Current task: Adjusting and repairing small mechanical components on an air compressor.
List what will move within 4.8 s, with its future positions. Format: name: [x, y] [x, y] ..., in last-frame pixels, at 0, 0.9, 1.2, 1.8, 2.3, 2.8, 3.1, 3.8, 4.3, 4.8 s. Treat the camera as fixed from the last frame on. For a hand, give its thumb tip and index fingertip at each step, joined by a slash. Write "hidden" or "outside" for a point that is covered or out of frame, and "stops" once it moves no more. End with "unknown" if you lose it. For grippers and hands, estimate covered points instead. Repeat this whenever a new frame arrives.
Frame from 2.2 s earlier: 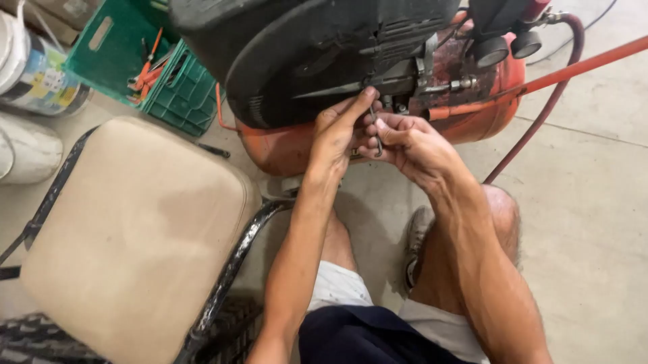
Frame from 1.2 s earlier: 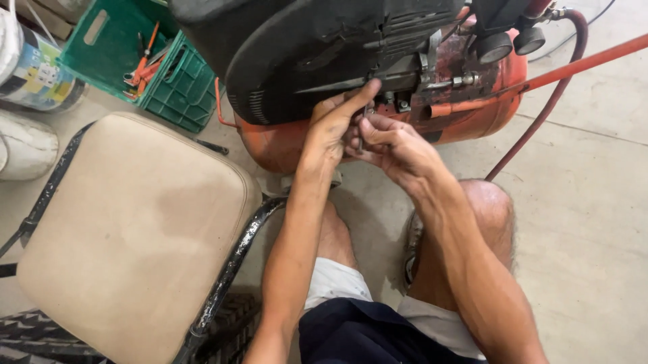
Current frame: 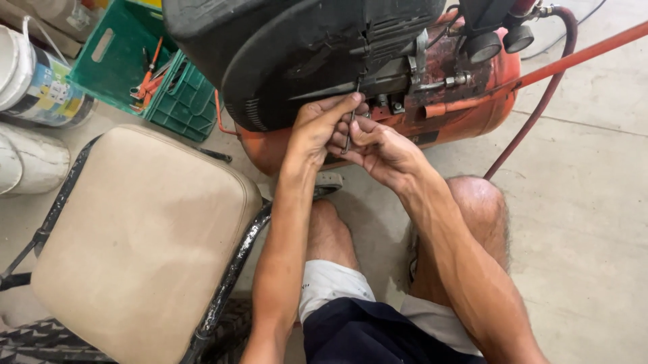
black hex key: [351, 123] [356, 130] [354, 122] [359, 120] [364, 121] [364, 126] [366, 128] [377, 112] [412, 87] [451, 70]
left hand: [358, 98]/[358, 98] [363, 99]/[363, 102] [357, 93]/[363, 94] [364, 95]/[371, 98] [364, 89]/[367, 95] [361, 110]/[371, 104] [363, 102]/[374, 99] [357, 83]/[368, 88] [360, 77]/[364, 76] [366, 80]/[345, 73]
right hand: [351, 122]/[341, 121] [360, 133]/[346, 124] [353, 128]/[345, 129] [357, 128]/[349, 129] [363, 125]/[354, 127] [368, 121]/[358, 134] [372, 131]/[363, 131] [377, 129]/[372, 129] [420, 101]/[417, 95] [447, 86]/[436, 78]

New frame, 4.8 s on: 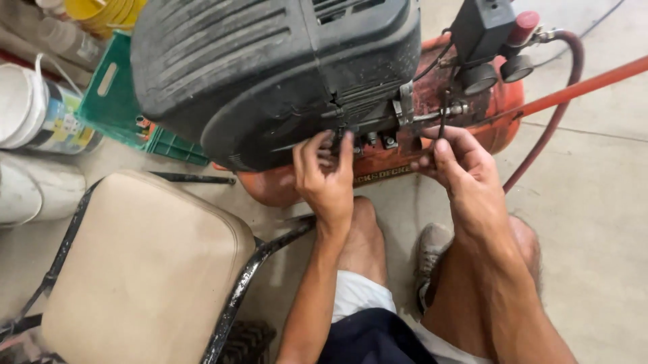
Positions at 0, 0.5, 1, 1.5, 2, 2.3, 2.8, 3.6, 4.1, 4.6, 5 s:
black hex key: [442, 123] [426, 128] [413, 131] [413, 135] [405, 146] [405, 149] [396, 145] [408, 144] [411, 153] [414, 163] [417, 171]
black plastic motor cover: [275, 75] [275, 75] [275, 75] [300, 84] [314, 83] [321, 93] [326, 105] [348, 89] [348, 89] [348, 89] [374, 77]
small metal bolt: [335, 148] [324, 167] [298, 166] [273, 165] [266, 164] [258, 166] hidden hidden hidden hidden hidden
left hand: [353, 135]/[330, 131] [340, 145]/[329, 151] [358, 149]/[355, 146] [273, 142]/[265, 145] [273, 140]/[263, 146] [265, 141]/[259, 150] [321, 157]/[311, 159] [348, 151]/[342, 150] [376, 158]/[368, 150] [559, 114]/[547, 104] [410, 117]/[407, 110]
right hand: [438, 143]/[428, 129] [428, 157]/[420, 151] [389, 131]/[392, 120] [389, 131]/[390, 129] [378, 136]/[393, 127] [375, 134]/[392, 128] [365, 133]/[384, 127] [390, 137]/[386, 132] [367, 173]/[375, 156] [383, 169]/[389, 167] [387, 152]/[391, 149]

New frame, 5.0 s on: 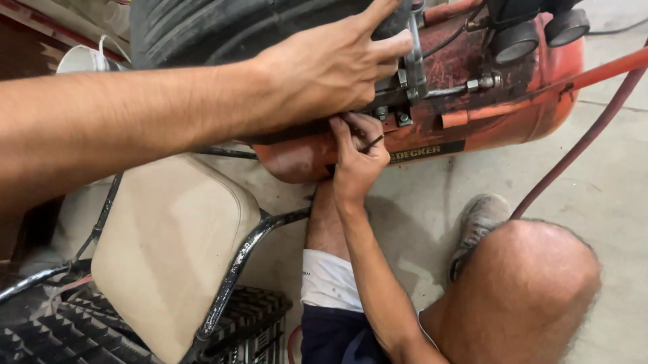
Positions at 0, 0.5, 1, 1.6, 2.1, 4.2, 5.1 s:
black hex key: [372, 144] hidden hidden [391, 128] [378, 128] hidden hidden
black plastic motor cover: [263, 30] [253, 37] [262, 50] [258, 70] [250, 83] [254, 139] [247, 100]
small metal bolt: hidden hidden hidden [345, 100] [335, 114] hidden hidden
left hand: [348, 79]/[352, 71] [242, 76]/[358, 90] [183, 90]/[269, 97] [183, 99]/[61, 38] [173, 105]/[138, 76] [206, 111]/[181, 101] [168, 95]/[189, 80]
right hand: [336, 122]/[341, 118] [331, 122]/[338, 118] [314, 132]/[321, 131] [349, 109]/[357, 102] [336, 121]/[346, 112] [363, 128]/[373, 148] [403, 176]/[402, 182]

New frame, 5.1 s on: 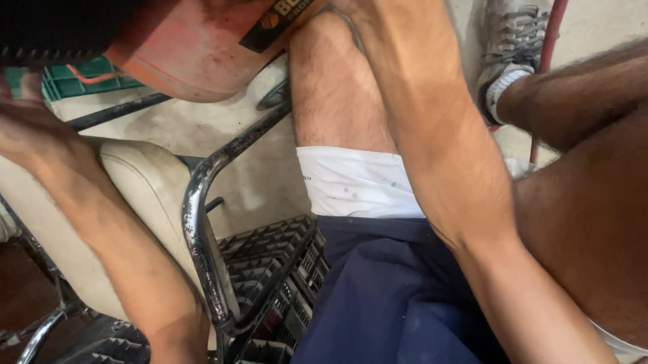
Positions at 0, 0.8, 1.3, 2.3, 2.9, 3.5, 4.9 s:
black plastic motor cover: [56, 25] [6, 2] outside outside outside hidden hidden
left hand: outside outside/[22, 46] outside/[43, 83] [15, 98]/[64, 91] outside/[16, 60] unknown
right hand: [402, 14]/[404, 25] outside outside outside outside outside outside

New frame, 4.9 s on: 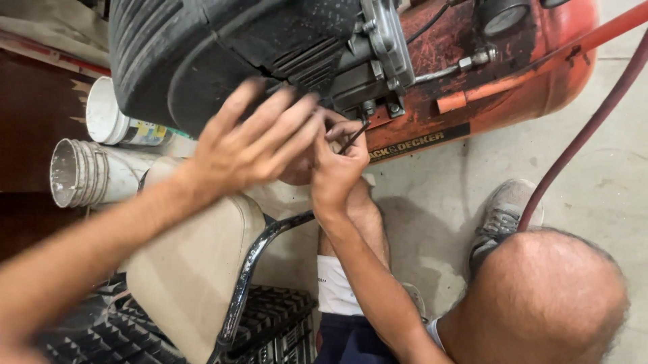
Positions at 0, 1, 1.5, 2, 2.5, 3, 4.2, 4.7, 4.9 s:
black hex key: [353, 139] [403, 128] [411, 117] [377, 129] [342, 142] [304, 156] [340, 152] [343, 142] [341, 141]
black plastic motor cover: [231, 56] [239, 34] [218, 62] [201, 96] [253, 103] [226, 140] [248, 134] [250, 129] [249, 136]
small metal bolt: hidden hidden [379, 135] [364, 130] hidden hidden [310, 148] stops
left hand: [306, 121]/[322, 105] [329, 101]/[219, 80] [318, 129]/[200, 96] [262, 170]/[188, 173] [255, 162]/[199, 156] [240, 156]/[181, 166] [253, 154]/[187, 162] stops
right hand: [315, 128]/[329, 138] [377, 128]/[368, 136] [383, 126]/[375, 136] [367, 135]/[356, 114] [316, 168]/[319, 119] [283, 174]/[288, 128] [306, 158]/[326, 113] [306, 152]/[324, 108] [306, 152]/[326, 107]

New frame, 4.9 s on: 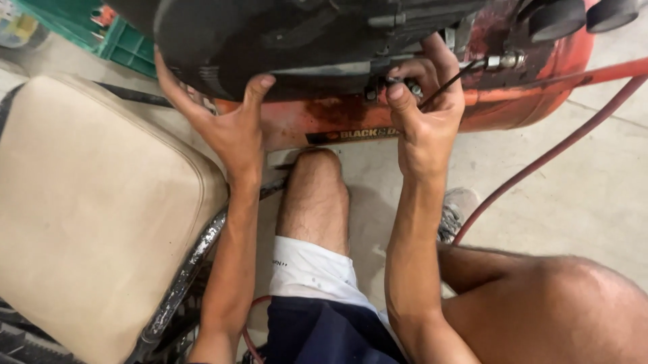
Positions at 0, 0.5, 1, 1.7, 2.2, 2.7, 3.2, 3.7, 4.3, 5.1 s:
black hex key: [447, 85] [444, 87] [444, 88] [425, 93] [419, 93] [431, 91] [437, 67] [433, 67] [446, 81] [446, 84]
black plastic motor cover: [299, 40] [293, 54] [290, 57] [295, 58] [296, 60] [297, 58] [296, 49] [300, 38] [312, 26] [316, 17]
small metal bolt: [391, 82] [390, 78] [399, 88] [375, 71] [378, 72] hidden hidden hidden hidden hidden
left hand: [273, 76]/[165, 52] [312, 82]/[164, 63] [382, 60]/[182, 50] [369, 68]/[217, 62] [354, 72]/[201, 59] [359, 76]/[216, 66] [353, 62]/[202, 46] [345, 66]/[199, 45] [337, 72]/[214, 46] [326, 68]/[227, 40]
right hand: [390, 89]/[430, 35] [385, 91]/[429, 37] [402, 94]/[426, 50] [370, 81]/[393, 72] [369, 80]/[384, 81] [374, 80]/[424, 59] [376, 69]/[410, 43] [374, 70]/[413, 38] [383, 71]/[418, 35] [391, 79]/[433, 31]

